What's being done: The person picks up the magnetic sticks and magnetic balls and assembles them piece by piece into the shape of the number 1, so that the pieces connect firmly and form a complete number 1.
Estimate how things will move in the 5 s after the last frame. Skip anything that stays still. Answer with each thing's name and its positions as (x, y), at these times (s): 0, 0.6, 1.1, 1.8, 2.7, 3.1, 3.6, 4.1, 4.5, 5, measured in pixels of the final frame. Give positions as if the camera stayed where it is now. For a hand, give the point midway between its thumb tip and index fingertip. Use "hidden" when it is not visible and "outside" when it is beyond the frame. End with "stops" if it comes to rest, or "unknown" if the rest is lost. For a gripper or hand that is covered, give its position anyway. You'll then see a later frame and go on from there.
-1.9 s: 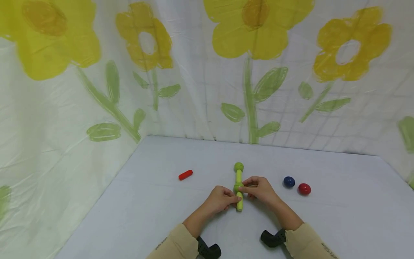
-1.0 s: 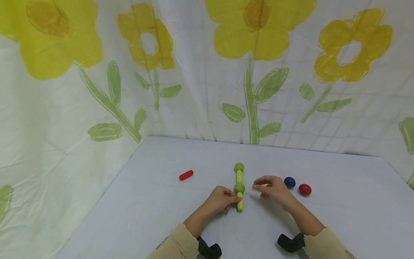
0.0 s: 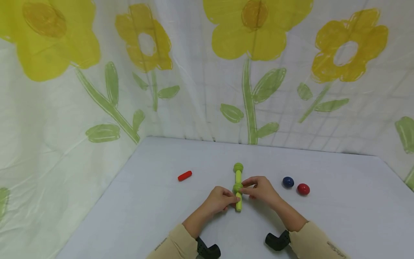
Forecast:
red magnetic ball: (303, 189) (303, 189) (303, 189) (303, 189) (303, 189) (302, 189) (303, 190) (303, 190) (295, 195) (277, 206)
right hand: (238, 188) (238, 188) (244, 186) (286, 179) (302, 185) (302, 187) (302, 188) (302, 189) (294, 194) (275, 205)

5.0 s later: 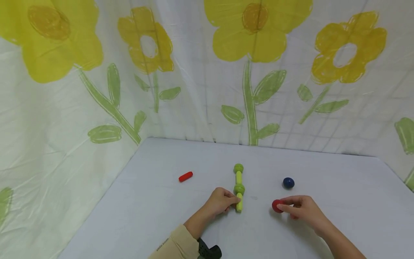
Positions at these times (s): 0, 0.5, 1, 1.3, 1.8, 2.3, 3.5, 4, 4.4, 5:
red magnetic ball: (278, 206) (260, 213) (248, 217) (243, 219) (239, 218) stops
left hand: (237, 202) (237, 202) (237, 201) (237, 202) (236, 202) (237, 201) (225, 189) (193, 172) (184, 171) (183, 175)
right hand: (276, 205) (258, 211) (245, 215) (239, 217) (236, 217) (236, 214) (237, 213) (237, 214) (237, 214) (238, 217)

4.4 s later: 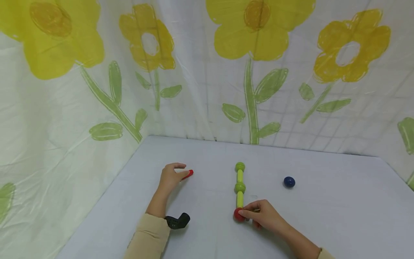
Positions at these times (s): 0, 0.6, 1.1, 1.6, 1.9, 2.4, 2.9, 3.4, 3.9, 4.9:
red magnetic ball: (239, 214) (239, 214) (240, 214) (240, 214) (240, 211) (239, 206) (238, 201) (237, 197) stops
red magnetic stick: (188, 174) (188, 173) (187, 173) (191, 170) (199, 172) (211, 179) (218, 191) (226, 205) (229, 208) (231, 208)
green magnetic stick-and-ball chain: (240, 187) (240, 187) (240, 187) (240, 187) (240, 185) (238, 181) (237, 177) (237, 174) stops
left hand: (185, 169) (184, 174) (185, 175) (189, 173) (196, 171) (209, 178) (215, 190) (223, 203) (226, 207) (227, 208)
right hand: (237, 213) (238, 215) (239, 215) (239, 214) (239, 211) (238, 206) (236, 201) (235, 197) stops

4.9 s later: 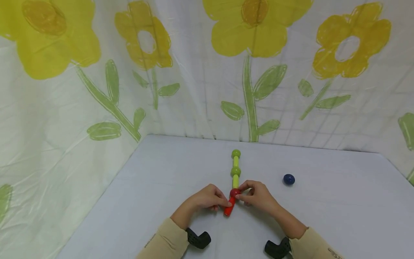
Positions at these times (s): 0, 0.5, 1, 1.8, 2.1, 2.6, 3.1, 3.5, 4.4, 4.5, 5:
right hand: (234, 194) (235, 195) (235, 194) (235, 194) (236, 191) (261, 176) (283, 172) (287, 177) (289, 178) (289, 178) (285, 181)

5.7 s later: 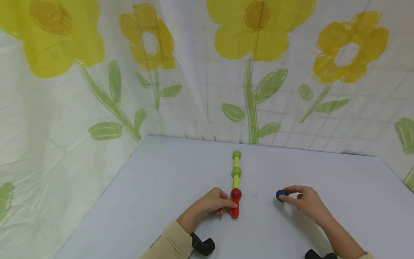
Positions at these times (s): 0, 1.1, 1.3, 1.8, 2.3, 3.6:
blue magnetic ball: (281, 196) (257, 216) (251, 221) (241, 223) (237, 223) (237, 221)
right hand: (278, 194) (253, 216) (247, 219) (236, 222) stops

